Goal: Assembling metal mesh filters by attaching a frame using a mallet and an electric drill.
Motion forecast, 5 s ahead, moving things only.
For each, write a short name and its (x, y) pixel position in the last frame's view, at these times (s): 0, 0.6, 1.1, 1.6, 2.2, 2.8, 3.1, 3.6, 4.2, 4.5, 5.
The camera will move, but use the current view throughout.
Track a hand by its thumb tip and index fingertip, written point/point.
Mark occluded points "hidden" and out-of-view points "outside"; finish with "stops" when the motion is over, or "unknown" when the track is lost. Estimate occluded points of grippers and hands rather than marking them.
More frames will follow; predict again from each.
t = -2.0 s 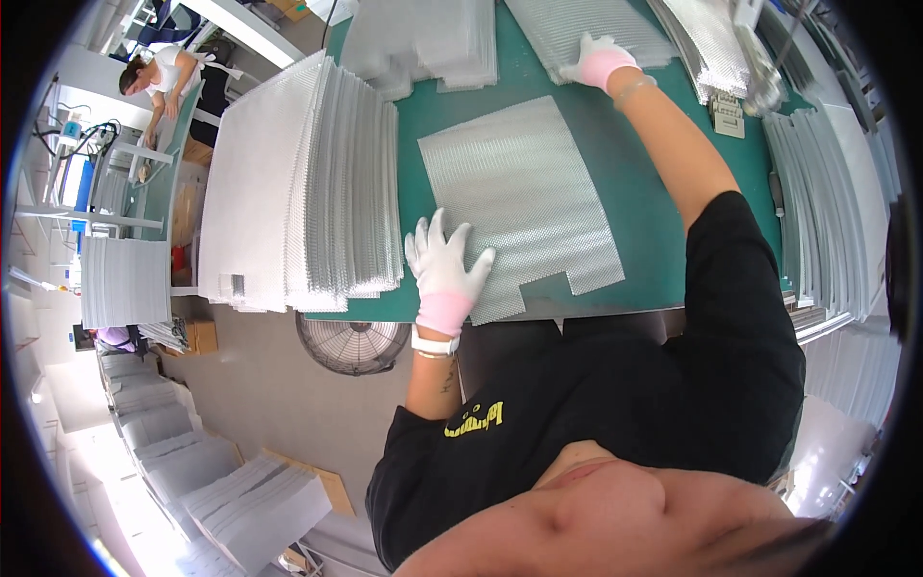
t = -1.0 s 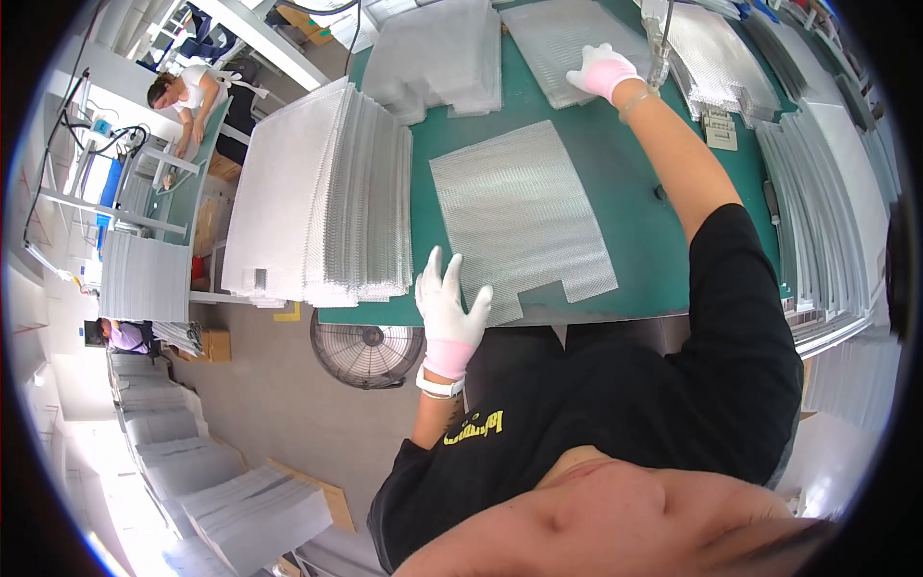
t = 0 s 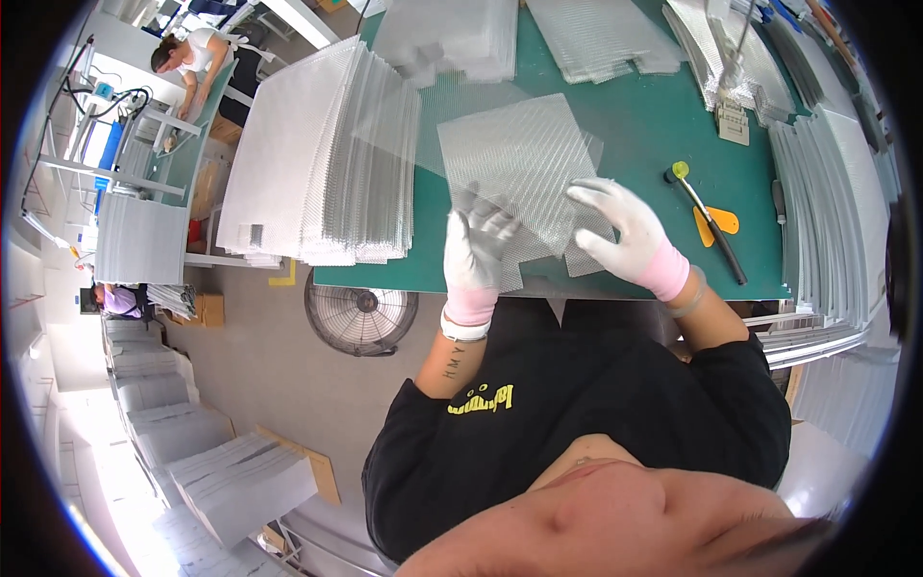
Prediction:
thin metal mesh sheet: (483, 159) (500, 154) (495, 161) (489, 157) (470, 171) (513, 179) (521, 184) (523, 191) stops
left hand: (474, 211)/(472, 184) (478, 207)/(471, 183) (496, 222)/(449, 184) (477, 208)/(444, 181) (476, 228)/(402, 199) (492, 239)/(442, 190) (501, 240)/(456, 194) (502, 242)/(462, 199) (501, 246)/(460, 203) (502, 244)/(463, 202) (502, 234)/(474, 193)
right hand: (583, 234)/(577, 186) (642, 134)/(650, 89) (617, 149)/(622, 102) (620, 151)/(605, 112) (596, 175)/(582, 148) (613, 247)/(600, 186) (610, 248)/(598, 203) (607, 248)/(599, 209) (607, 246)/(600, 206) (605, 246)/(598, 206) (503, 26)/outside

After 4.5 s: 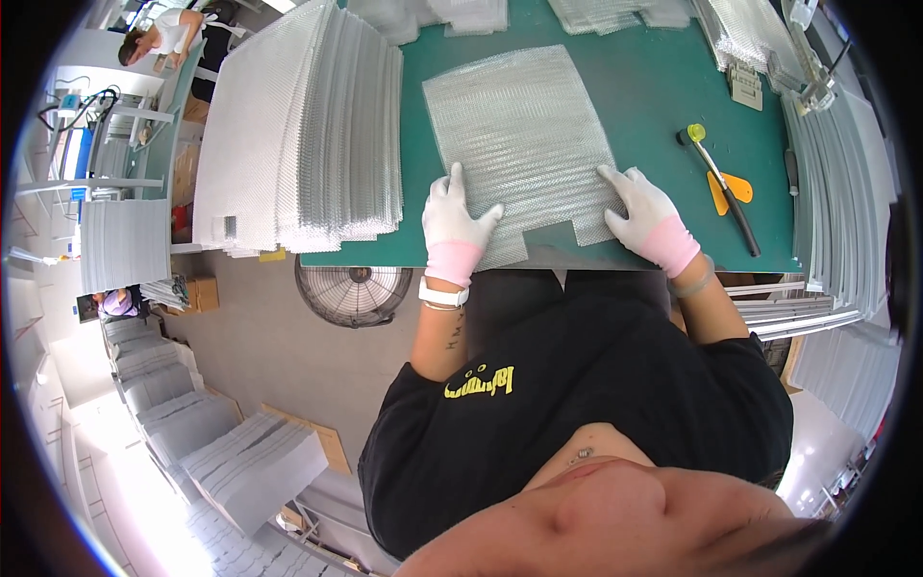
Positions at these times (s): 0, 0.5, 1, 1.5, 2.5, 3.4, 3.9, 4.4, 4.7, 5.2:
thin metal mesh sheet: hidden outside outside (513, 140) (520, 151) (529, 151) hidden hidden hidden hidden
shiny coarse mesh sheet: hidden hidden hidden hidden hidden (734, 22) (468, 96) (521, 150) stops
left hand: (500, 208)/(455, 165) (499, 197)/(467, 154) (453, 196)/(422, 159) (489, 210)/(411, 177) (492, 201)/(450, 166) (471, 196)/(435, 158) (500, 203)/(480, 173) (502, 219)/(454, 178) stops
right hand: (613, 210)/(605, 167) outside outside (619, 192)/(617, 148) (605, 193)/(606, 159) (773, 25)/(789, 24) (631, 185)/(675, 120) (605, 196)/(618, 138) (603, 200)/(611, 153) (602, 201)/(610, 158)

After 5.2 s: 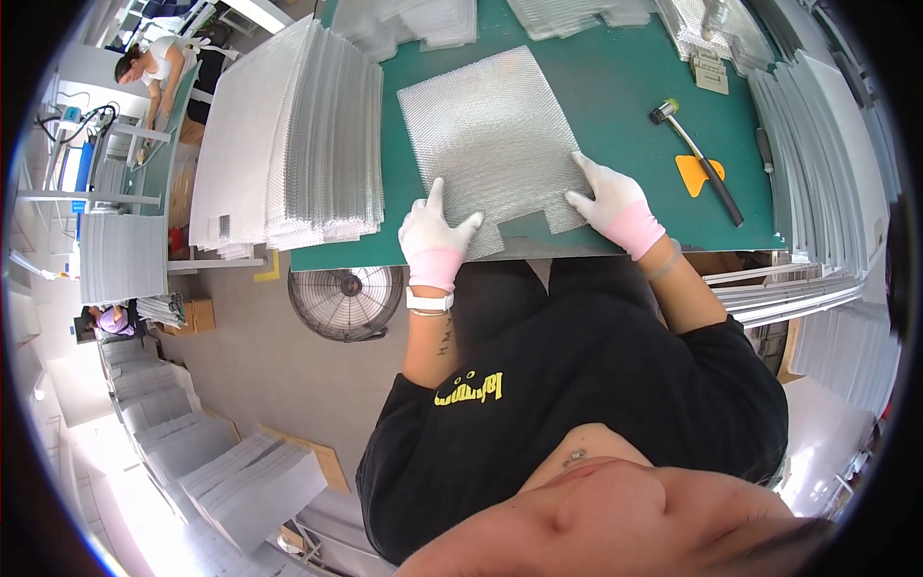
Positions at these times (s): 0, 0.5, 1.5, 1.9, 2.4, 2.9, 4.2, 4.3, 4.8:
notched metal mesh stack: (493, 149) (498, 150) (513, 180) (512, 183) (509, 184) (509, 184) (513, 183) (533, 188) (548, 214)
gray-green plastic latch: (710, 74) (670, 132) (552, 275) (541, 276) (541, 284) (539, 285) (551, 272) (588, 276) (611, 285)
left hand: (479, 218)/(436, 180) (474, 225)/(452, 171) (513, 269)/(523, 262) (532, 277)/(542, 275) (526, 279)/(540, 279) (528, 281)/(540, 280) (548, 231)/(559, 186) (575, 245)/(587, 201) (599, 266)/(606, 226)
right hand: (574, 194)/(580, 153) (695, 76)/(690, 53) (555, 269)/(547, 272) (555, 266)/(549, 270) (570, 255)/(571, 271) (572, 254)/(571, 269) (565, 268)/(550, 282) (597, 266)/(578, 268) (621, 258)/(607, 257)

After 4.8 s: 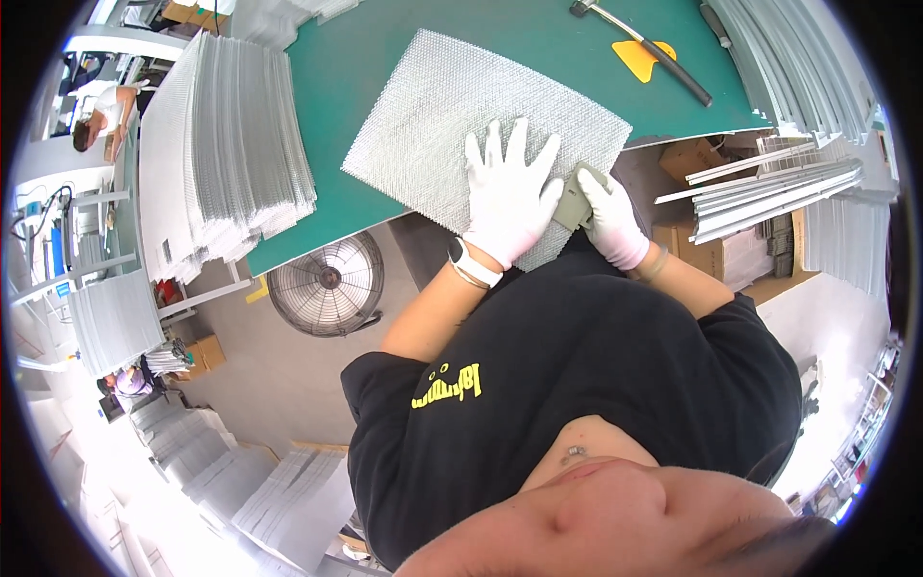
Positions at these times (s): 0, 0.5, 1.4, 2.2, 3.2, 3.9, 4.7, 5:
notched metal mesh stack: (487, 141) (478, 129) (483, 136) (437, 88) (437, 88) (423, 96) (387, 71) (392, 67)
gray-green plastic latch: (577, 199) (551, 192) (557, 209) (471, 146) (471, 146) (436, 177) (405, 128) (408, 123)
bent aluminum frame strip: hidden hidden hidden hidden (631, 184) (566, 150) (543, 152) (545, 148)
left hand: (558, 182)/(554, 136) (539, 169)/(541, 131) (546, 186)/(550, 146) (556, 236)/(557, 201) (411, 234)/(466, 228) (493, 145)/(519, 128) (467, 79)/(487, 68) (472, 75)/(490, 65)
right hand: (584, 169)/(568, 172) (549, 174)/(536, 180) (563, 171)/(548, 174) (579, 223)/(567, 208) outside (567, 160)/(558, 114) (552, 186)/(540, 137) (554, 182)/(545, 134)

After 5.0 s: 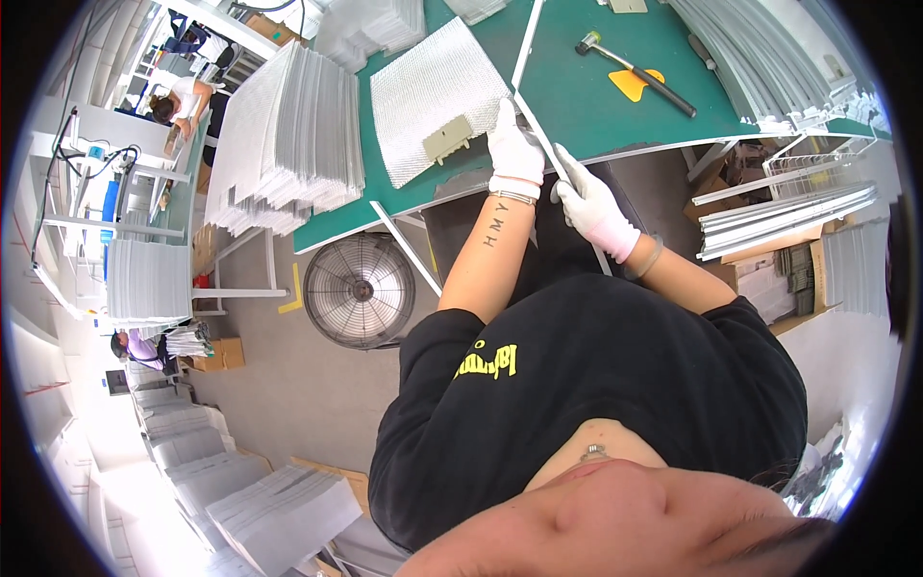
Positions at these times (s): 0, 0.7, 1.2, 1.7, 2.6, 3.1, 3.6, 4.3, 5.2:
notched metal mesh stack: (440, 98) (434, 101) (435, 99) (435, 101) (447, 103) (447, 79) (355, 75) outside outside
gray-green plastic latch: (447, 138) (446, 141) (448, 140) (448, 140) (472, 138) (466, 123) (429, 164) (404, 23) (446, 79)
bent aluminum frame strip: (554, 159) (555, 153) (554, 152) (552, 154) (583, 161) (582, 147) (573, 147) (527, 26) (533, 13)
left hand: (499, 102)/(513, 96) (499, 101)/(500, 97) (497, 100)/(502, 95) (500, 101)/(504, 96) (402, 181)/(400, 171) (402, 164)/(391, 155) (337, 231)/(335, 219) (299, 100)/(276, 90) (388, 116)/(377, 107)
right hand: (561, 186)/(554, 148) (564, 176)/(557, 140) (561, 173)/(555, 140) (563, 175)/(550, 146) (514, 98)/(517, 99) (521, 85)/(522, 86) (502, 91)/(482, 70) outside (515, 45)/(508, 27)

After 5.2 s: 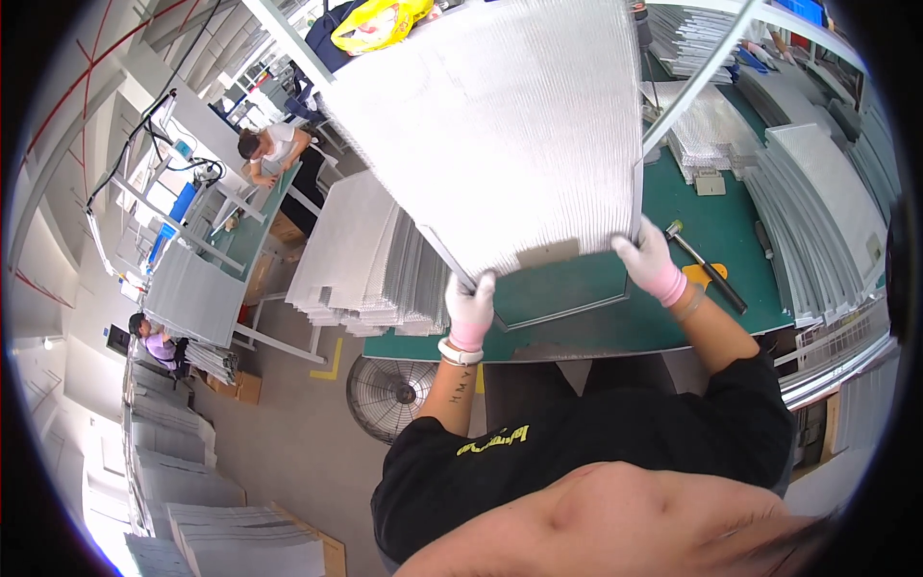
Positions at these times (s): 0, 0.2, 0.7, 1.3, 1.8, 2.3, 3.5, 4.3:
notched metal mesh stack: (505, 137) (525, 185) (532, 229) (543, 257) (582, 394) (587, 400) (546, 267) (537, 266)
gray-green plastic latch: (548, 254) (560, 282) (562, 295) (559, 304) (554, 313) (573, 313) hidden (548, 303)
bent aluminum frame strip: (637, 209) (642, 214) (642, 240) (638, 246) (637, 306) (652, 316) (639, 227) (630, 253)
left hand: (490, 274)/(481, 260) (503, 296)/(490, 270) (467, 267)/(462, 269) (440, 276)/(425, 251) (500, 414)/(552, 387) (553, 354)/(565, 339) (471, 305)/(469, 298) (461, 279)/(461, 260)
right hand: (615, 239)/(613, 217) (624, 251)/(619, 219) (631, 214)/(620, 190) (648, 201)/(635, 175) (686, 383)/(699, 375) (687, 395)/(705, 385) (669, 238)/(733, 154) (617, 224)/(574, 197)

